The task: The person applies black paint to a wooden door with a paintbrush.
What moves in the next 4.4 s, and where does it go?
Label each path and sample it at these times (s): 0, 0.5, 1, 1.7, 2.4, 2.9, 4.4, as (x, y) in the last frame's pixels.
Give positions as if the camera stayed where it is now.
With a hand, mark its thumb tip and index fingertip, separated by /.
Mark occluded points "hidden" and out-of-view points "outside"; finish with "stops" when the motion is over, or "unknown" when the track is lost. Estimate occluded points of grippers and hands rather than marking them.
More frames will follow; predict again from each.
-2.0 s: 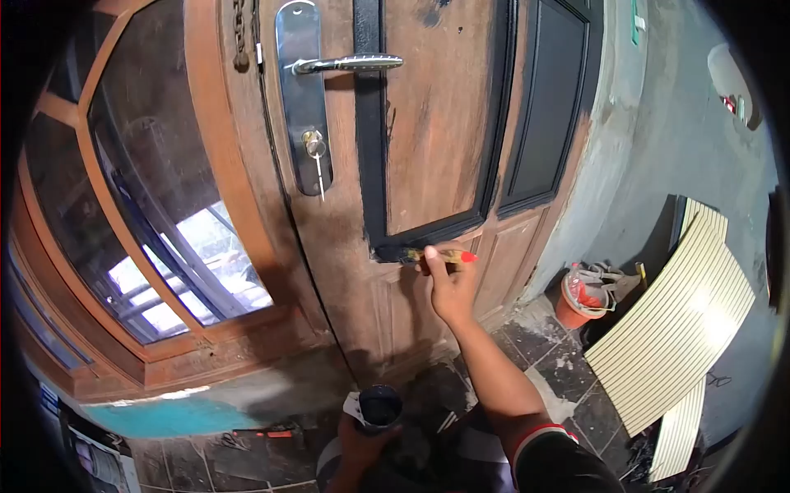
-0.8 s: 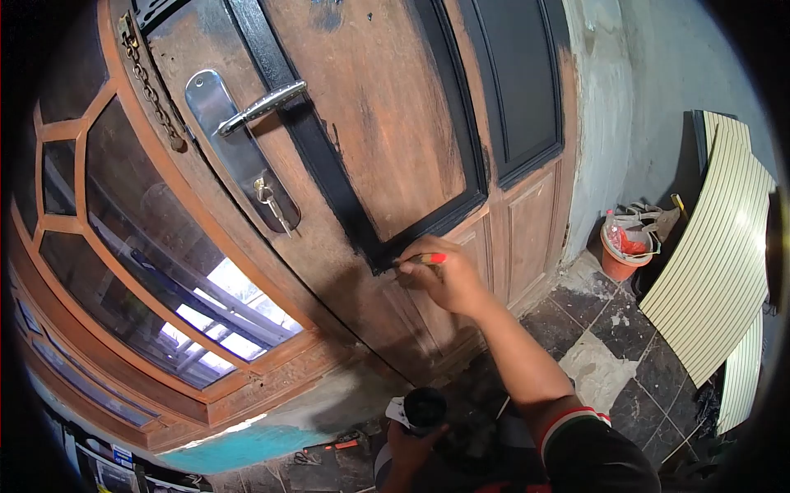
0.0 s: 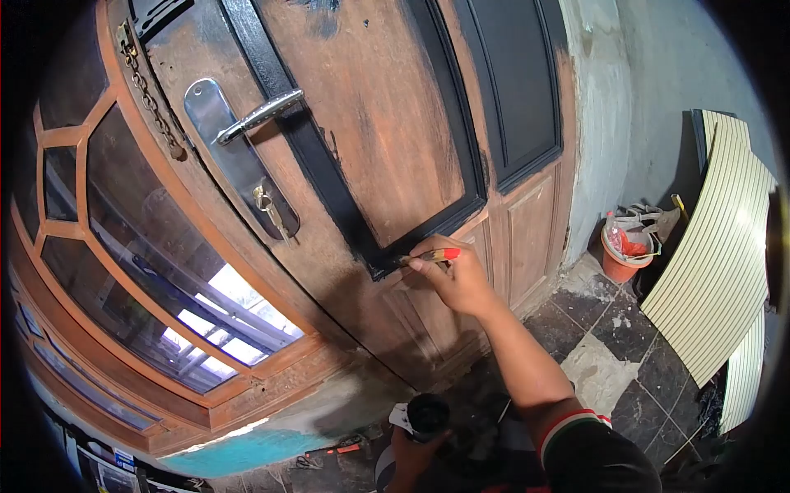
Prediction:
paintbrush with red-tipped handle: (420, 258) (403, 271) (415, 262) (356, 181) (390, 231) (400, 253) (378, 264)
right hand: (414, 265)/(414, 258) (398, 277)/(398, 271) (403, 264)/(405, 258) (352, 182)/(352, 178) (375, 236)/(376, 229) (383, 256)/(402, 262) (365, 258)/(387, 264)

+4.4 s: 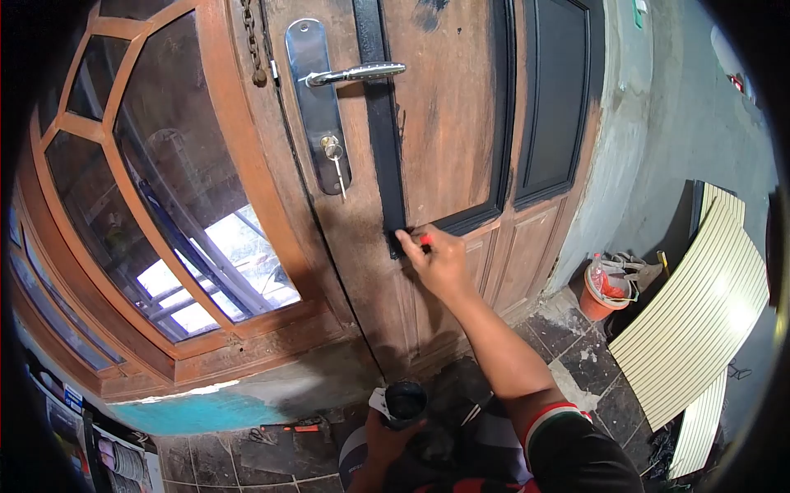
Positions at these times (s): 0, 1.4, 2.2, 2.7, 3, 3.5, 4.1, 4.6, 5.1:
paintbrush with red-tipped handle: (412, 239) (511, 211) (485, 223) (519, 222) (426, 267) (507, 231) outside (510, 143) (521, 111)
cup of black paint with white tab: (404, 403) (405, 405) (408, 406) (403, 406) (413, 403) (411, 404) (411, 392) (411, 388) (428, 330)
left hand: (425, 421)/(396, 396) (425, 424)/(396, 397) (429, 423)/(398, 396) (423, 424)/(393, 398) (435, 421)/(407, 394) (424, 421)/(396, 397) (430, 409)/(396, 382) (429, 407)/(405, 384) (440, 369)/(402, 338)
right hand: (403, 230)/(420, 241) (499, 203)/(511, 216) (475, 216)/(489, 227) (504, 215)/(507, 221) (420, 265)/(424, 262) (503, 228)/(506, 229) outside (515, 155)/(513, 150) (525, 123)/(518, 101)

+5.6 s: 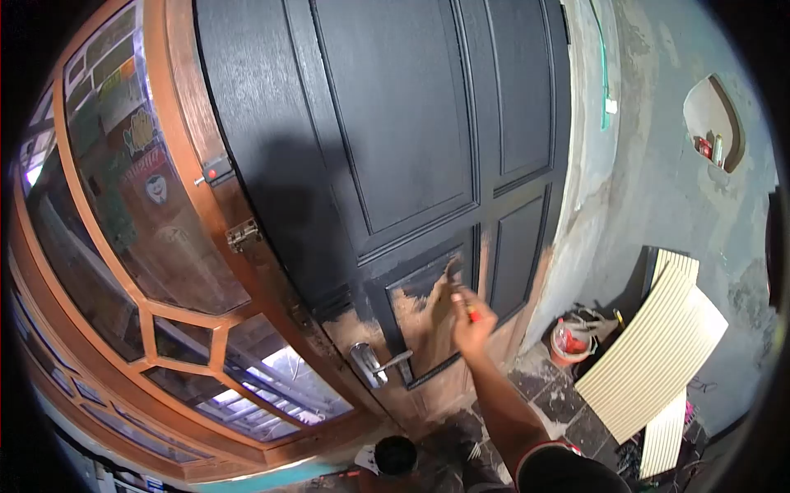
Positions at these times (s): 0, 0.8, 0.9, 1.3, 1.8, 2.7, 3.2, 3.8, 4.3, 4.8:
paintbrush with red-tipped handle: (463, 296) (471, 258) (473, 256) (465, 257) (416, 304) (479, 275) (486, 266) (475, 273) (478, 261) (478, 260)
cup of black paint with white tab: (394, 457) (370, 453) (376, 446) (360, 432) (314, 423) (371, 426) (395, 441) (383, 458) (391, 444) (394, 435)
left hand: (416, 469)/(387, 447) (406, 470)/(367, 445) (409, 462)/(368, 438) (389, 452)/(358, 422) (335, 445)/(302, 411) (402, 444)/(365, 418) (423, 452)/(390, 436) (415, 470)/(380, 454) (423, 457)/(382, 440) (428, 450)/(385, 431)
right hand: (458, 296)/(462, 290) (470, 252)/(478, 262) (467, 248)/(476, 257) (457, 253)/(468, 261) (412, 303)/(417, 302) (478, 274)/(480, 278) (478, 265)/(478, 263) (475, 287)/(469, 275) (477, 276)/(475, 266) (475, 274)/(475, 263)

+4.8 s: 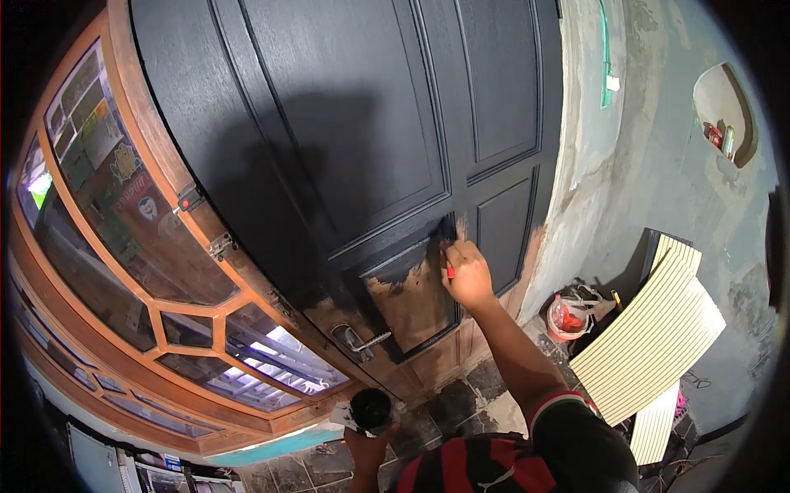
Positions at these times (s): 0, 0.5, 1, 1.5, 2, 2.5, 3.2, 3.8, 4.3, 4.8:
paintbrush with red-tipped handle: (448, 250) (451, 257) (449, 268) (457, 308) (455, 278) (446, 273) (390, 293) (369, 318) (361, 321) (362, 332)
cup of black paint with white tab: (369, 410) (364, 401) (353, 390) (360, 391) (378, 408) (351, 432) (308, 462) (302, 463) (311, 455) (322, 448)
left hand: (398, 426)/(362, 406) (391, 418)/(362, 393) (374, 409)/(352, 383) (383, 410)/(356, 382) (404, 423)/(372, 401) (378, 446)/(350, 425) (334, 478)/(305, 457) (330, 478)/(300, 456) (336, 469)/(306, 450) (349, 460)/(315, 441)
right hand: (445, 264)/(444, 254) (448, 269)/(448, 257) (449, 279)/(448, 265) (457, 310)/(458, 308) (456, 282)/(451, 272) (443, 280)/(442, 273) (392, 294)/(390, 285) (363, 315)/(364, 307) (359, 331)/(354, 323) (362, 334)/(357, 331)

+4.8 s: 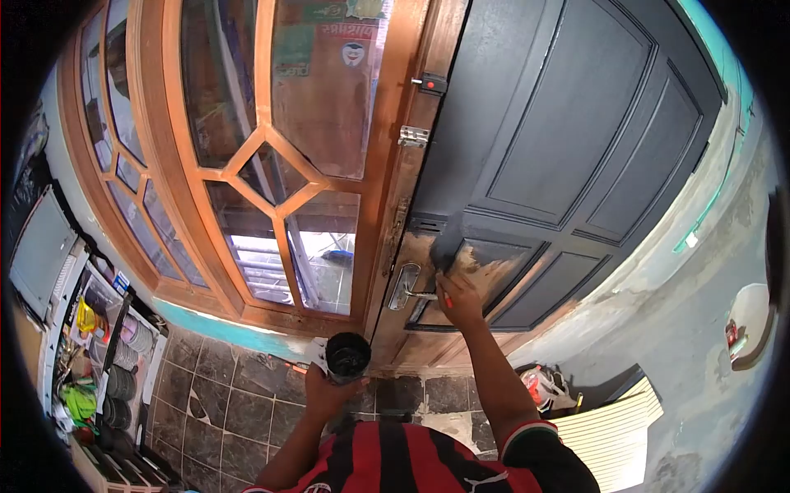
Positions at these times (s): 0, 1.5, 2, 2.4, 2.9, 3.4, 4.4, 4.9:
paintbrush with red-tipped handle: (443, 281) (468, 252) (453, 278) (502, 257) (486, 261) (500, 259) (467, 262) (489, 264)
cup of black paint with white tab: (347, 357) (317, 356) (325, 354) (336, 353) stops
left hand: (369, 381)/(341, 348) (335, 381)/(314, 349) (345, 379)/(321, 346) (350, 379)/(329, 346) unknown
right hand: (441, 283)/(440, 278) (462, 257)/(458, 248) (447, 279)/(447, 271) (497, 258)/(501, 253) (491, 249)/(485, 249) (499, 253)/(500, 251) (463, 266)/(465, 258) (484, 261)/(485, 253)

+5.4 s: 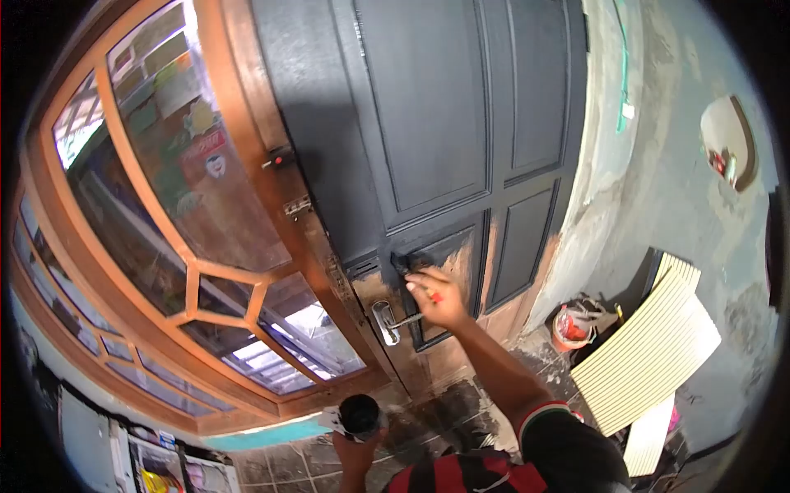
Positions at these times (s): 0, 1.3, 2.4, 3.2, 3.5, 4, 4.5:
paintbrush with red-tipped handle: (418, 281) (449, 267) (440, 352) (469, 329) (474, 271) (471, 304) (471, 320)
cup of black paint with white tab: (358, 417) (408, 363) (403, 395) (416, 399) (421, 399) (413, 400) (426, 396)
left hand: (384, 432)/(354, 411) (424, 373)/(403, 354) (415, 405)/(402, 391) (428, 409)/(413, 394) (434, 409)/(419, 394) (425, 410)/(413, 397) (437, 406)/(425, 391)
right hand: (413, 283)/(410, 277) (449, 270)/(449, 264) (441, 354)/(439, 352) (469, 334)/(465, 330) (471, 272)/(470, 266) (470, 310)/(467, 303) (473, 325)/(471, 318)

